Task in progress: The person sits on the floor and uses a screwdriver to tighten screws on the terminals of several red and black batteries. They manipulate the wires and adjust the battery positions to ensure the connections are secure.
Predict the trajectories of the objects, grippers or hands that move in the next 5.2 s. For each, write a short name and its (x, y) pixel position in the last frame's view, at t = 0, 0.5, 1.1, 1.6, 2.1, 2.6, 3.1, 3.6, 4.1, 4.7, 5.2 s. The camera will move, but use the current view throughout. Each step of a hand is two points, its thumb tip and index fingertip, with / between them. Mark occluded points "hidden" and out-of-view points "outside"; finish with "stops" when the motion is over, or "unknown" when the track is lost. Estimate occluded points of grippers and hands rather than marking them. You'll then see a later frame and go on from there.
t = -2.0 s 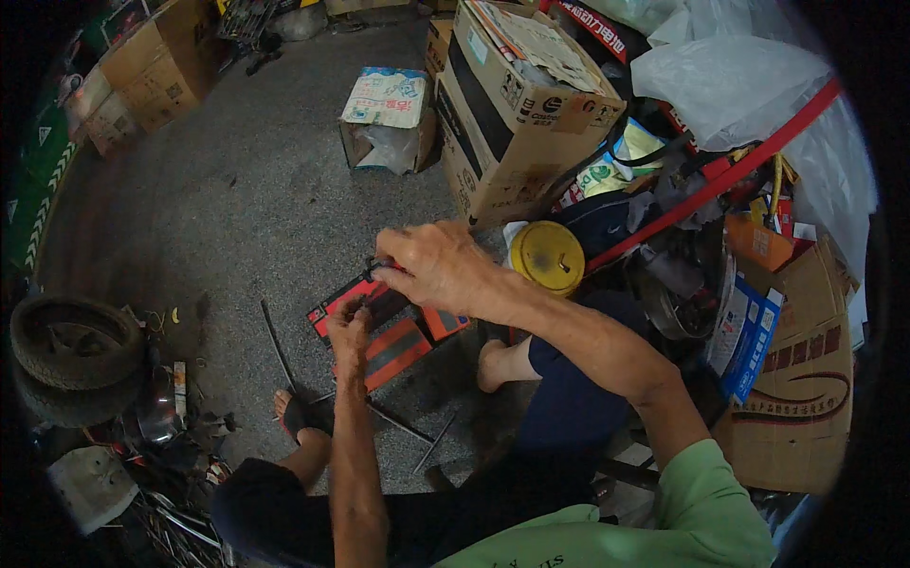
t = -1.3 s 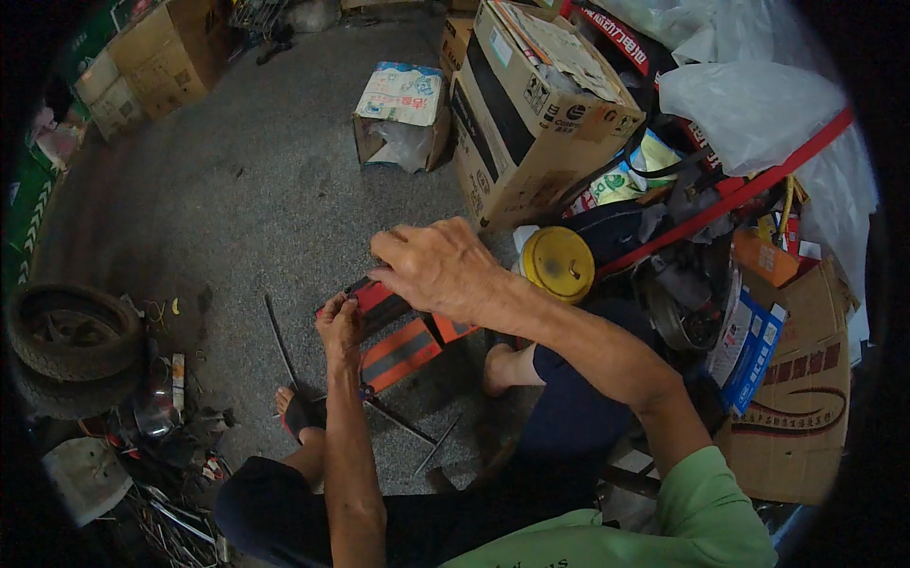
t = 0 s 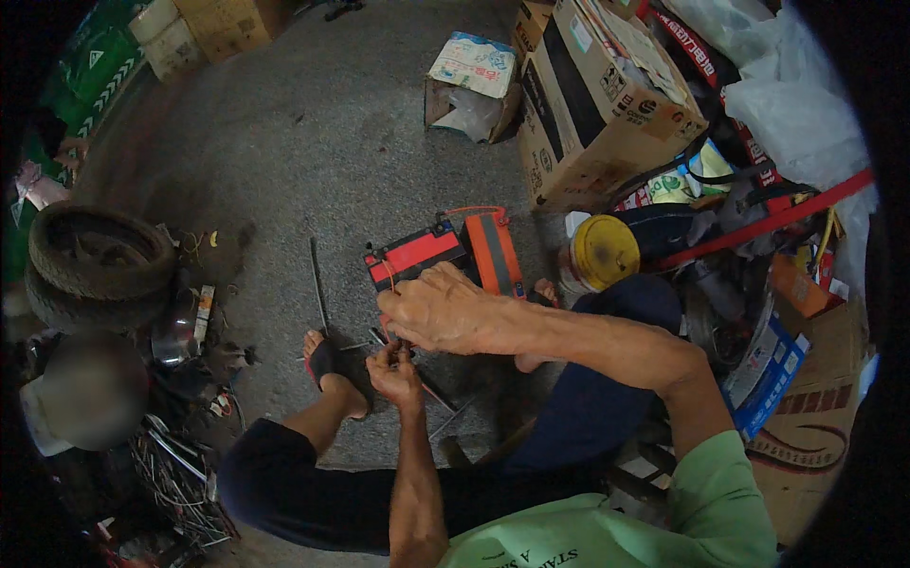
left hand: (403, 349)/(396, 343) (406, 349)/(402, 341) (409, 346)/(402, 343) (407, 347)/(402, 344) (410, 345)/(403, 346) (409, 343)/(405, 349) (417, 347)/(404, 343) (406, 344)/(397, 343) (416, 369)/(407, 366) (385, 343)/(386, 335) (402, 322)/(422, 302)
right hand: (402, 325)/(405, 311) (407, 325)/(406, 309) (410, 336)/(400, 315) (415, 339)/(402, 318) (412, 347)/(393, 329) (413, 355)/(395, 334) (348, 301)/(368, 317) (339, 307)/(380, 337) (335, 328)/(349, 355) (343, 333)/(351, 345) (383, 339)/(378, 347)

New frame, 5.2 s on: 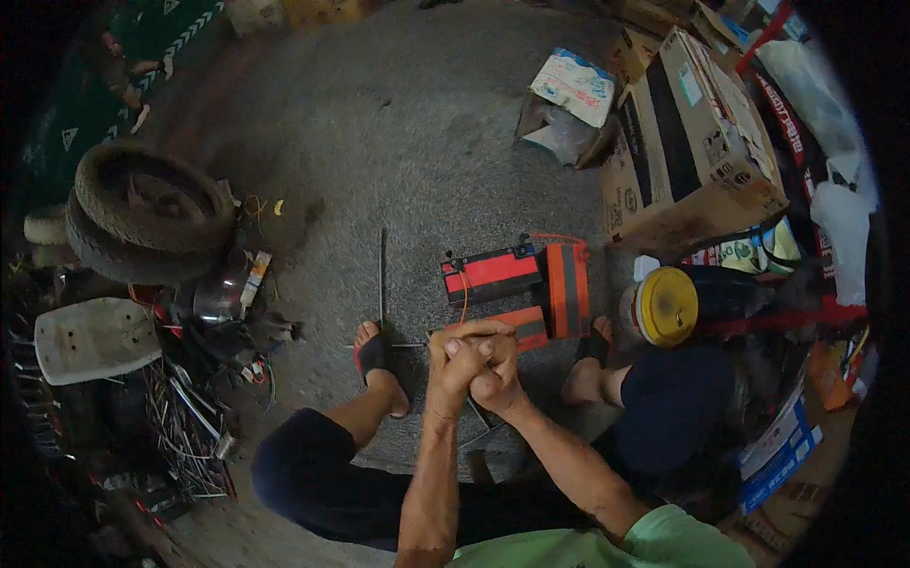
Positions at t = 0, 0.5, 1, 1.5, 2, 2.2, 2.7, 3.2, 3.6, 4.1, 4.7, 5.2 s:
red-handled screwdriver: hidden hidden hidden (449, 370) (475, 374) (472, 374) (465, 375) (457, 375) (460, 375) (472, 365) (459, 376) (464, 364)
left hand: (484, 349)/(502, 329) (464, 358)/(478, 335) (419, 364)/(438, 341) (469, 361)/(470, 363) (472, 358)/(480, 361) (464, 360)/(472, 359) (472, 363)/(465, 361) (477, 357)/(463, 341) (479, 356)/(462, 339) (478, 356)/(464, 345) stops
right hand: (456, 358)/(448, 364) (444, 374)/(439, 377) (416, 353)/(432, 364) (444, 372)/(455, 349) (480, 379)/(484, 362) (465, 370)/(461, 347) (449, 375)/(459, 349) (459, 379)/(468, 359) (460, 384)/(468, 364) (503, 369)/(494, 350) (473, 384)/(468, 364) (486, 373)/(479, 352)

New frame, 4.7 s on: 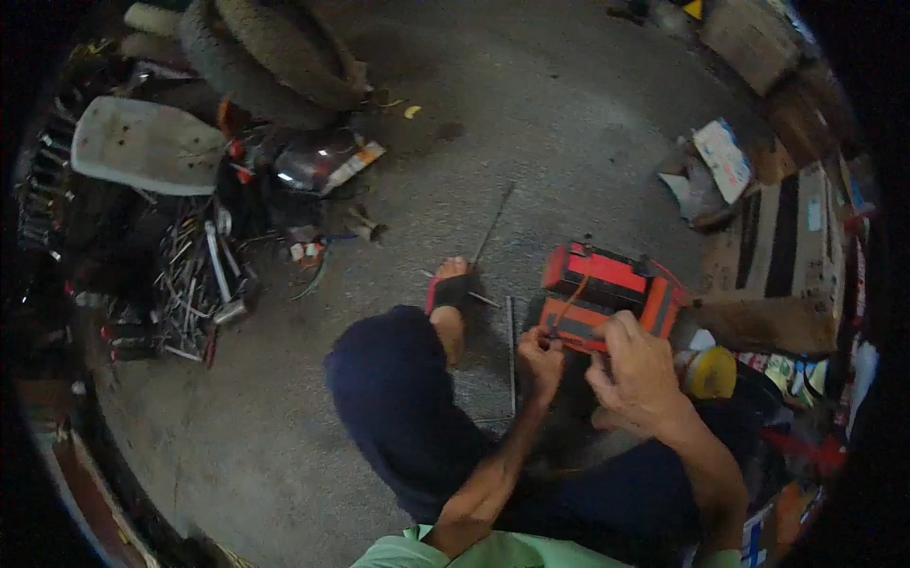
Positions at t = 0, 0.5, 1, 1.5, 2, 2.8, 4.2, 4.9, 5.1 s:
orange jumper wire: (573, 297) (578, 295) (577, 296) (579, 295) (577, 295) (567, 293) (568, 294) (575, 301) (607, 309)
left hand: (557, 339)/(550, 332) (555, 340)/(548, 329) (555, 339)/(547, 327) (554, 340)/(548, 327) (550, 336)/(543, 331) (524, 309)/(519, 305) (530, 322)/(529, 318) (542, 335)/(545, 333) (582, 349)/(581, 341)
right hand: (596, 358)/(605, 337) (605, 354)/(613, 332) (605, 350)/(617, 333) (601, 351)/(619, 336) (586, 352)/(600, 336) (530, 351)/(540, 313) (548, 339)/(573, 329) (616, 357)/(634, 345) (644, 366)/(658, 349)

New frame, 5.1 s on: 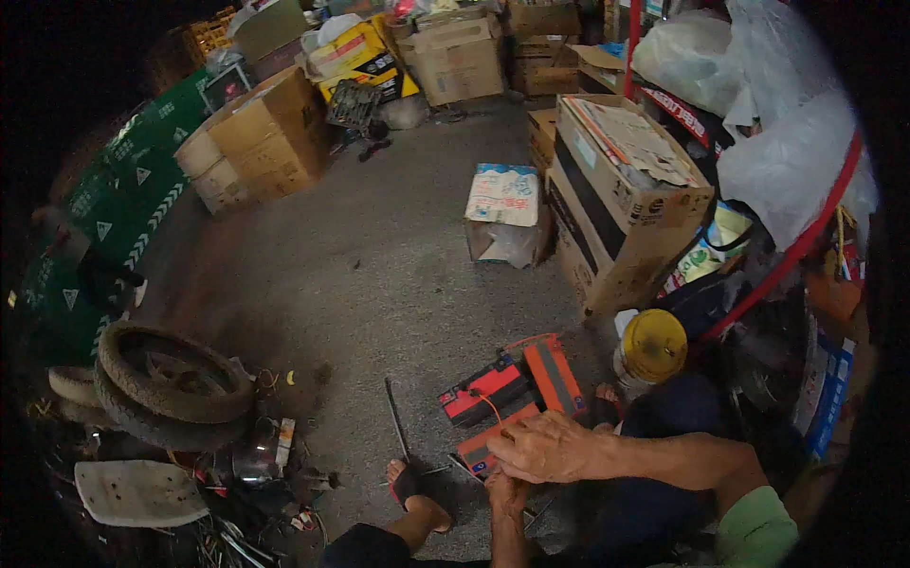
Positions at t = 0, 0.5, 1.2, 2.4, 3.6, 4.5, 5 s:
red-handled screwdriver: hidden (581, 423) (605, 391) (594, 395) (596, 391) (611, 383) (608, 384)
orange jumper wire: (498, 417) (547, 413) (539, 399) (556, 411) (569, 410) hidden hidden
left hand: (512, 453)/(512, 445) (557, 450)/(554, 445) (576, 412)/(572, 414) (551, 413)/(552, 400) (578, 416)/(572, 410) (587, 414)/(587, 416) (584, 412)/(587, 416)
right hand: (509, 464)/(506, 447) (588, 420)/(591, 398) (626, 413)/(618, 389) (616, 406)/(611, 394) (620, 412)/(606, 383) (625, 400)/(626, 377) (623, 399)/(622, 378)

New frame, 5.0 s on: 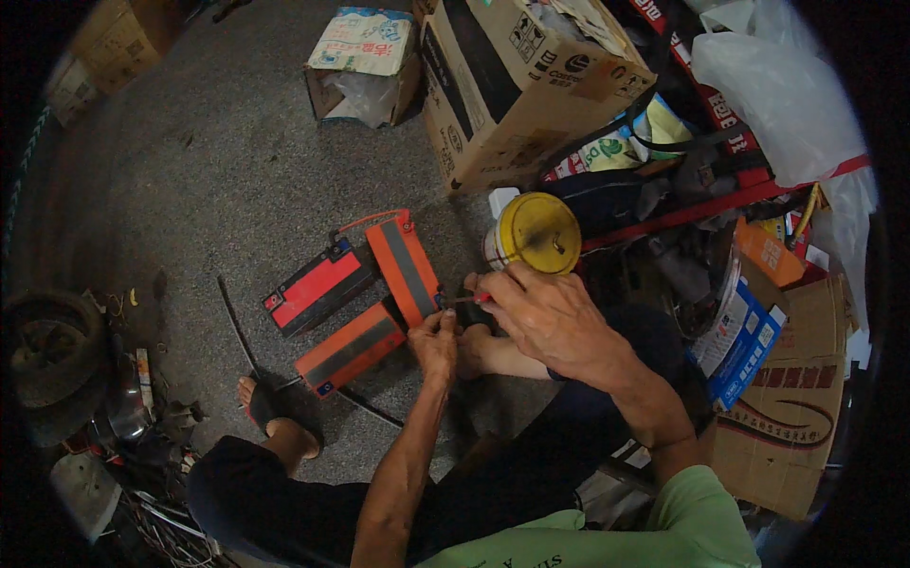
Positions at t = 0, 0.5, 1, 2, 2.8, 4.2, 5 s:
red-handled screwdriver: (481, 297) (478, 296) (469, 296) (462, 294) (468, 297) (466, 296) (462, 303)
orange jumper wire: hidden hidden (391, 365) (436, 326) (412, 323) (407, 328) (404, 328)
left hand: (450, 311)/(454, 314) (451, 308)/(438, 300) (441, 307)/(433, 296) (435, 339)/(430, 342) (393, 337)/(386, 337) (393, 342)/(387, 346) (389, 342)/(382, 344)
right hand: (502, 321)/(502, 291) (497, 314)/(498, 289) (494, 318)/(490, 289) (458, 290)/(481, 278) (472, 282)/(484, 261) (473, 280)/(481, 262) (476, 301)/(462, 269)

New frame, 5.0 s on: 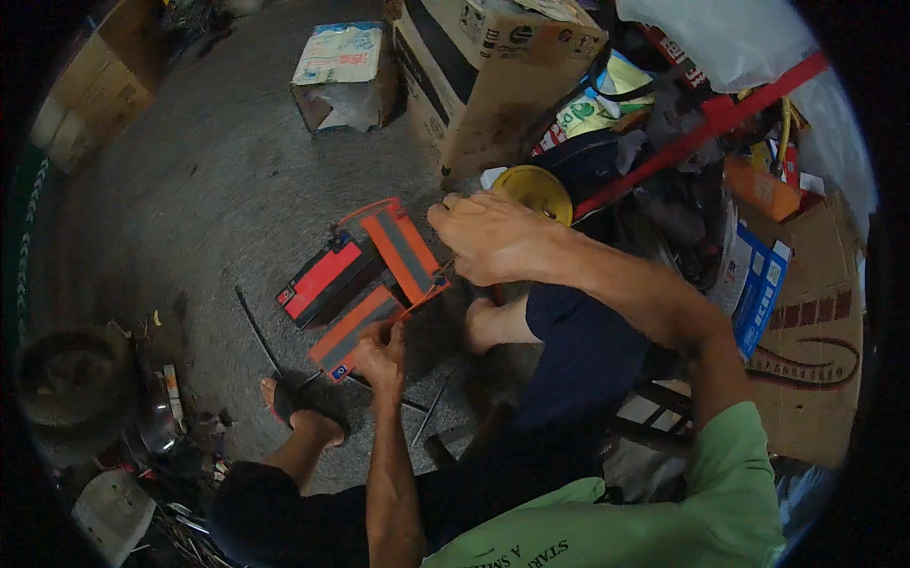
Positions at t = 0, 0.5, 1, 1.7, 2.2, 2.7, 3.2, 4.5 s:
red-handled screwdriver: (449, 264) (440, 267) (439, 265) (439, 268) (436, 271) (435, 275) (441, 269) hidden
orange jumper wire: (412, 308) (414, 307) (413, 307) (415, 306) (437, 287) (438, 291) (441, 289) (389, 333)
left hand: (399, 322)/(393, 326) (400, 322)/(392, 326) (399, 322)/(394, 326) (403, 320)/(394, 324) (433, 293)/(417, 298) (426, 288)/(407, 295) (423, 288)/(409, 295) (439, 277)/(431, 271)
right hand: (461, 260)/(447, 234) (449, 246)/(445, 226) (448, 246)/(439, 225) (438, 246)/(439, 226) (448, 260)/(437, 237) (450, 263)/(443, 235) (458, 260)/(450, 234) (446, 258)/(446, 230)

